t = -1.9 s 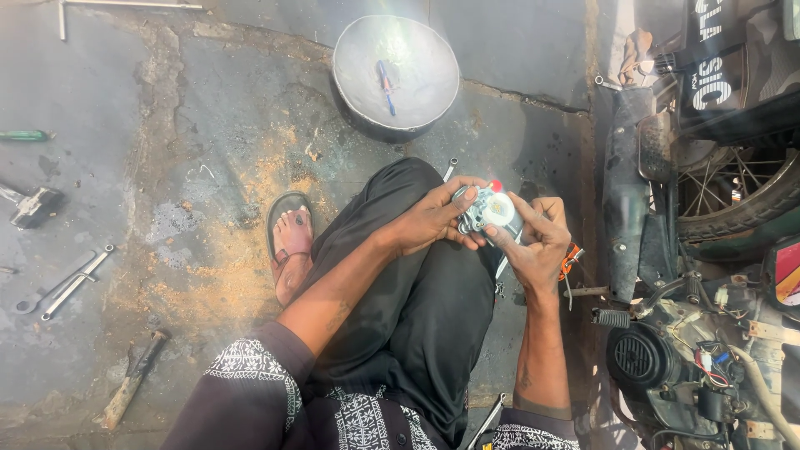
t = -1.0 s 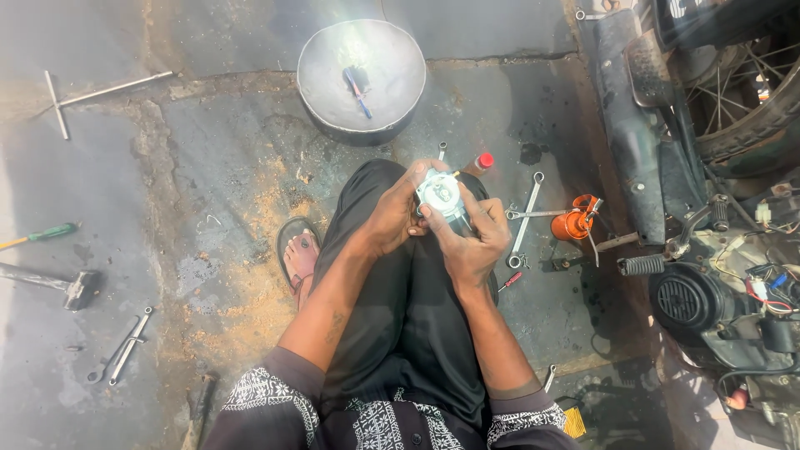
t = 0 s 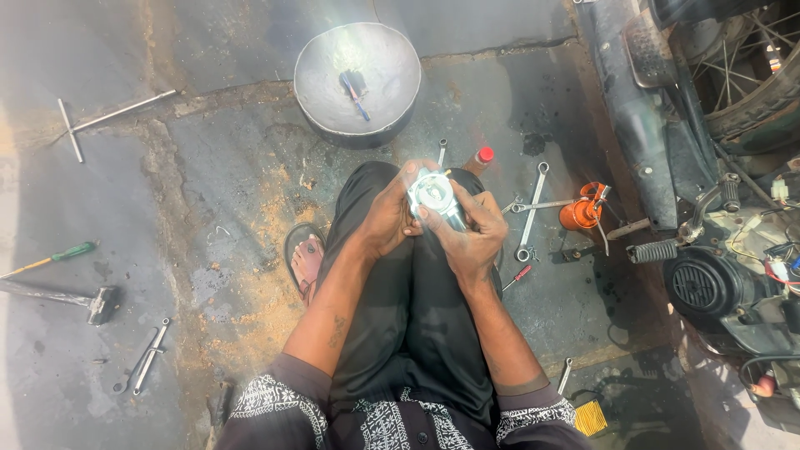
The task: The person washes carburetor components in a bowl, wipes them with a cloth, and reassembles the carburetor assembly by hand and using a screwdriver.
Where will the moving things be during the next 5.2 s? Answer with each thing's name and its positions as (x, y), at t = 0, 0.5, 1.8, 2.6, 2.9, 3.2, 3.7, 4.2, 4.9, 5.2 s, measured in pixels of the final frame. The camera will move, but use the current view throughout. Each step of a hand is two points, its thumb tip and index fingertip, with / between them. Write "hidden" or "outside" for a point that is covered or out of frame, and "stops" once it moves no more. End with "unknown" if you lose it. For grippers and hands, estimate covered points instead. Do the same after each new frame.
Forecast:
left hand: (408, 166)/(435, 172) (410, 167)/(436, 173) (420, 174)/(430, 174) stops
right hand: (423, 212)/(453, 180) (424, 213)/(451, 181) (540, 285)/(539, 274) (500, 211)/(522, 192) (498, 192)/(507, 178) (536, 247)/(536, 232) (532, 244)/(536, 240) (466, 182)/(468, 163) (445, 181)/(446, 168) (444, 183)/(445, 169)

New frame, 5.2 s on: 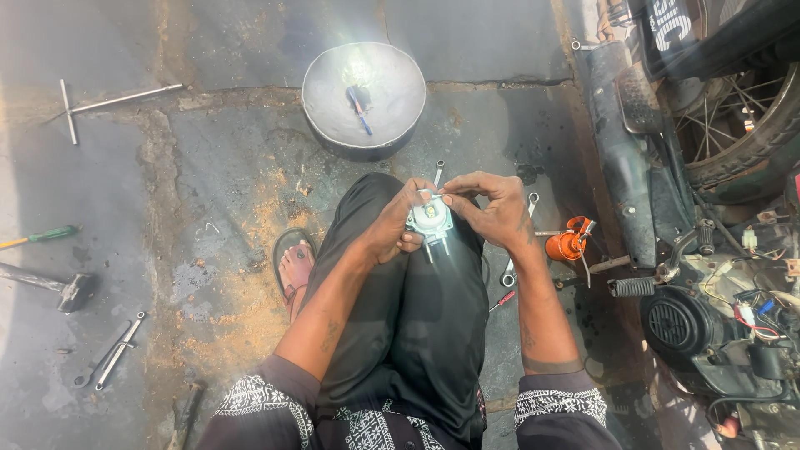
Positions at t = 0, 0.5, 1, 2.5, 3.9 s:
silver carburetor assembly: (431, 219) (434, 222) (435, 223) (440, 225) (386, 212)
left hand: (426, 194)/(431, 196) (428, 199)/(434, 196) (432, 200)/(436, 199) (428, 203)/(441, 201) (398, 226)/(381, 196)
right hand: (445, 200)/(448, 187) (452, 205)/(450, 188) (450, 207)/(446, 201) (459, 205)/(456, 198) (385, 232)/(402, 192)

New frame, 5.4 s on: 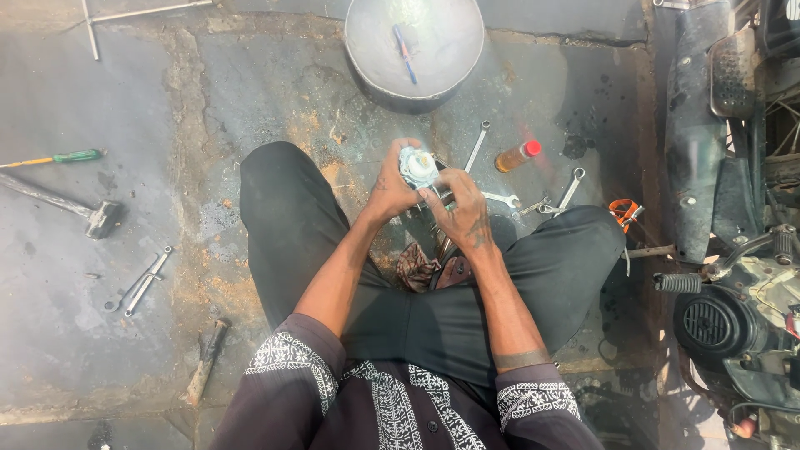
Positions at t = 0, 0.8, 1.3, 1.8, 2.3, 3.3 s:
silver carburetor assembly: (419, 169) (409, 155) (401, 142) (420, 146) (466, 171) (439, 174)
orange-handled screwdriver: (445, 246) (445, 246) (456, 226) (465, 210) (431, 141) (564, 196)
left hand: (432, 190)/(419, 145) (434, 175)/(405, 136) (426, 157)/(394, 118) (449, 159)/(413, 120) (479, 189)/(452, 137) (464, 203)/(436, 143)
right hand: (423, 192)/(442, 173) (460, 178)/(464, 178) (446, 206)/(452, 205) (453, 224)/(462, 222) (458, 178)/(462, 169) (567, 250)/(578, 219)

